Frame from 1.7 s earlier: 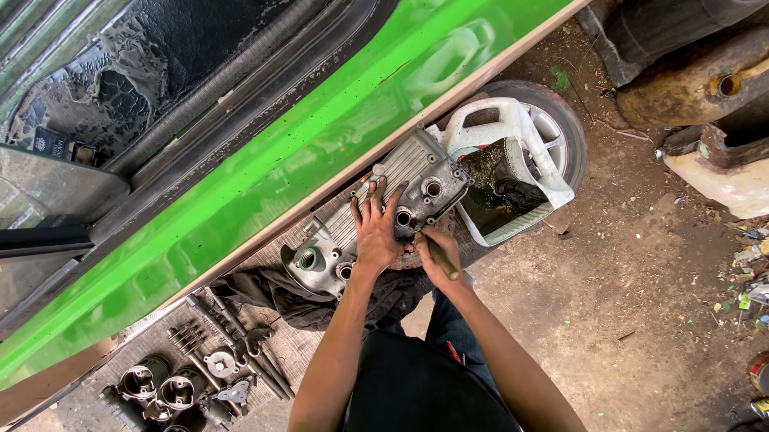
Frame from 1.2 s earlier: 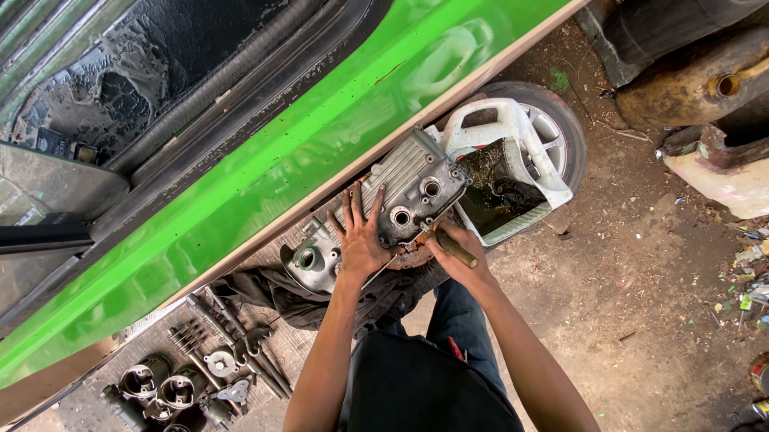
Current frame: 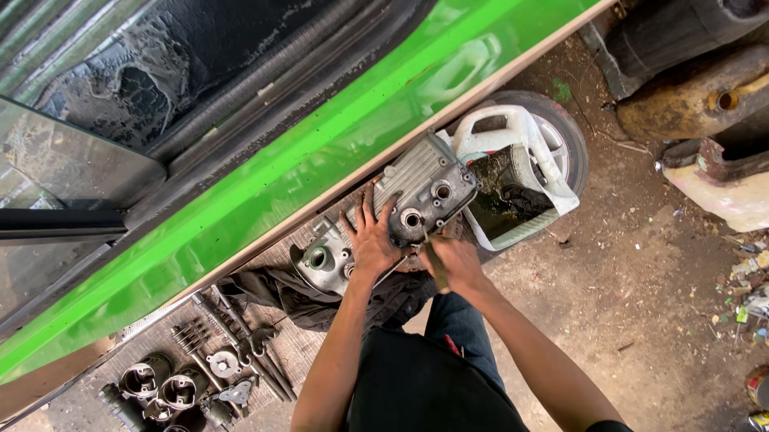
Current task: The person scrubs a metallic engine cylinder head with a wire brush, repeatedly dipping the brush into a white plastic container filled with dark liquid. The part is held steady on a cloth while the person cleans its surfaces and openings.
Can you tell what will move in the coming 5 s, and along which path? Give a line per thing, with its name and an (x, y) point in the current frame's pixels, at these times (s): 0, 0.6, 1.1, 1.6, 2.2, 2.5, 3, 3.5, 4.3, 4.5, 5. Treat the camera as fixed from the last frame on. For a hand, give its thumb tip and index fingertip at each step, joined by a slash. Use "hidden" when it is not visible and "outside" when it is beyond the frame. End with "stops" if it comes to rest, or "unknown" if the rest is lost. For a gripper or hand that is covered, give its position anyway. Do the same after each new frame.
wooden-handled brush: (435, 264) (437, 255) (449, 246) (435, 262) (425, 249) (426, 239) (445, 244) (447, 239) (464, 192) (439, 207) (467, 200)
right hand: (428, 245)/(433, 252) (435, 241)/(440, 246) (434, 241)/(440, 244) (427, 243)/(431, 242) (411, 241)/(415, 241) (412, 233)/(421, 233) (431, 230)/(431, 232) (433, 229)/(439, 226) (444, 205)/(454, 221) (433, 208)/(446, 218) (445, 203)/(447, 213)

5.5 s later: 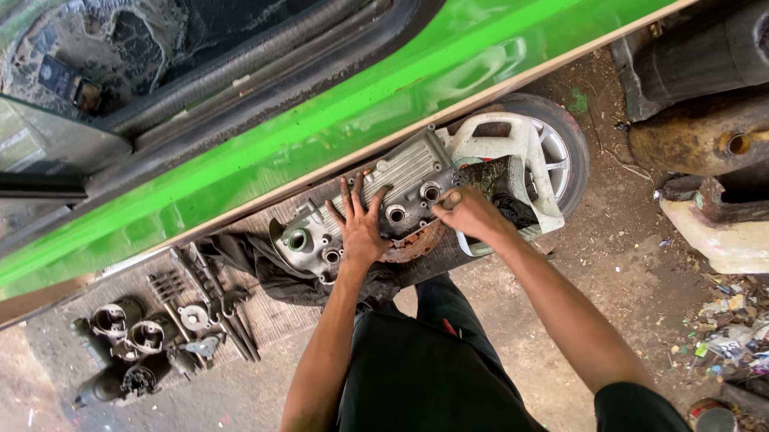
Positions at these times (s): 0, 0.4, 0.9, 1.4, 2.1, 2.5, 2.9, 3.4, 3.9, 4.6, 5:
wooden-handled brush: (449, 202) (446, 203) (461, 185) (493, 162) (526, 185) (514, 197) (515, 205) (515, 210) stops
right hand: (434, 209)/(446, 222) (429, 213)/(447, 226) (452, 197)/(470, 206) (482, 174)/(489, 176) (501, 189)/(496, 194) (487, 191)/(483, 194) (493, 193)/(489, 194) (487, 195)/(484, 199) stops

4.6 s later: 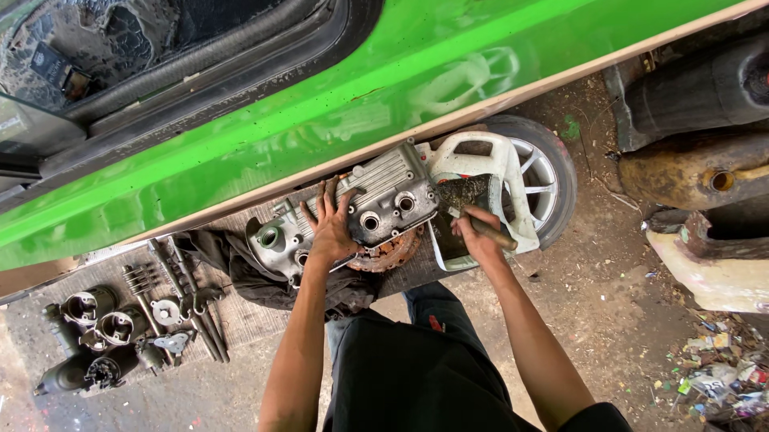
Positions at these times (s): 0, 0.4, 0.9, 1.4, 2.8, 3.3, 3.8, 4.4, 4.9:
wooden-handled brush: (483, 228) (483, 231) (490, 226) (487, 229) (473, 211) (448, 180) (439, 198) (451, 189) (422, 210)
right hand: (459, 220)/(456, 221) (462, 217)/(458, 220) (466, 213)/(461, 218) (461, 217)/(454, 222) (447, 207)/(444, 214) (432, 191)/(439, 204) (453, 198)/(454, 201) (456, 191)/(463, 197) (441, 200)/(450, 210)

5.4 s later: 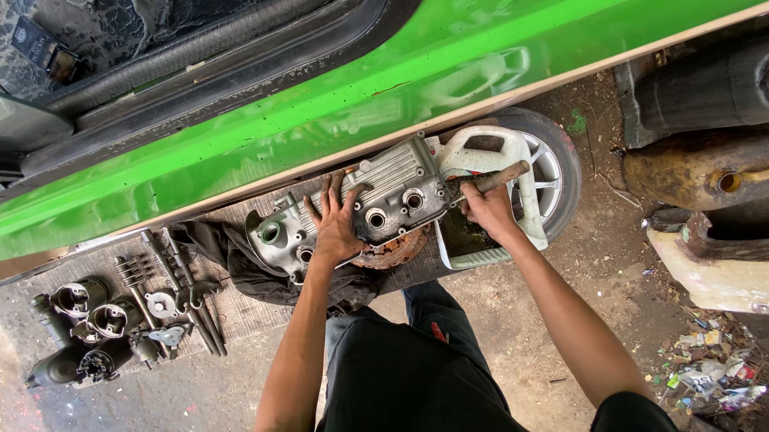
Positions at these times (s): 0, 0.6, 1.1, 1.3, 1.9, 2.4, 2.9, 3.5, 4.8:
wooden-handled brush: (493, 181) (511, 189) (505, 203) (510, 207) (495, 210) (504, 203) (504, 197) (508, 211) (455, 212)
left hand: (369, 256)/(362, 185) (370, 254)/(362, 184) (372, 255)/(359, 184) (371, 255)/(361, 184) (368, 250)/(363, 184) (368, 255)/(358, 185) (369, 255)/(361, 187) (368, 254)/(361, 185) (352, 249)/(351, 179)
right hand: (462, 185)/(463, 198) (486, 185)/(481, 188) (482, 191)/(479, 204) (485, 194)/(481, 200) (471, 195)/(464, 200) (479, 190)/(478, 200) (484, 190)/(486, 199) (485, 196)/(479, 207) (430, 201)/(426, 211)

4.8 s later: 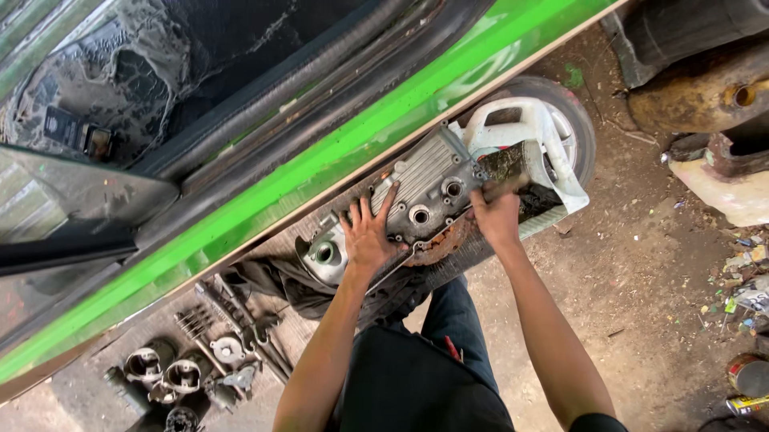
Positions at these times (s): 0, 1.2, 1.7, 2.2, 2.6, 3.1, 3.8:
wooden-handled brush: (500, 190) (476, 194) (472, 187) (504, 178) (513, 184) (493, 210) (451, 253)
right hand: (473, 185)/(470, 195) (463, 194)/(466, 208) (456, 195)/(464, 207) (474, 186)/(477, 192) (480, 185)/(472, 195) (459, 205)/(461, 216) (447, 223)/(444, 232)

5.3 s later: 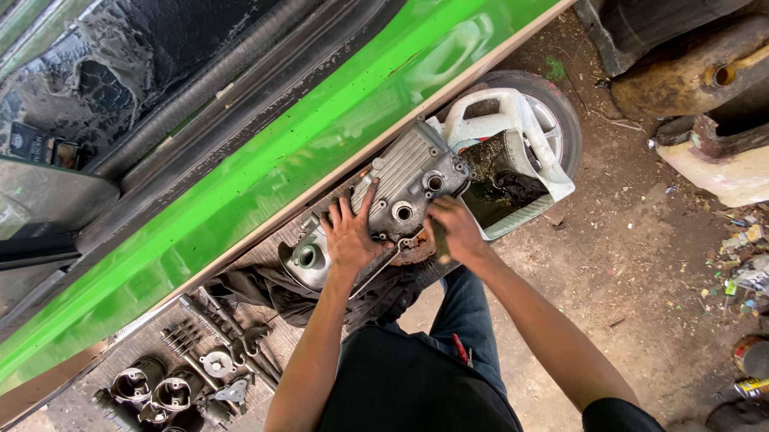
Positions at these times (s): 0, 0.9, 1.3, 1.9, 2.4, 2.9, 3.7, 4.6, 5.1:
wooden-handled brush: (439, 236) (414, 253) (419, 244) (420, 237) (428, 217) (440, 243) (401, 223) (425, 202) (389, 236)
right hand: (427, 225)/(431, 229) (408, 225)/(408, 218) (404, 223)/(401, 220) (402, 233)/(397, 236) (401, 225)/(407, 236) (428, 233)/(429, 222) (396, 219)/(406, 217) (411, 207)/(417, 225) (409, 233)/(416, 232)

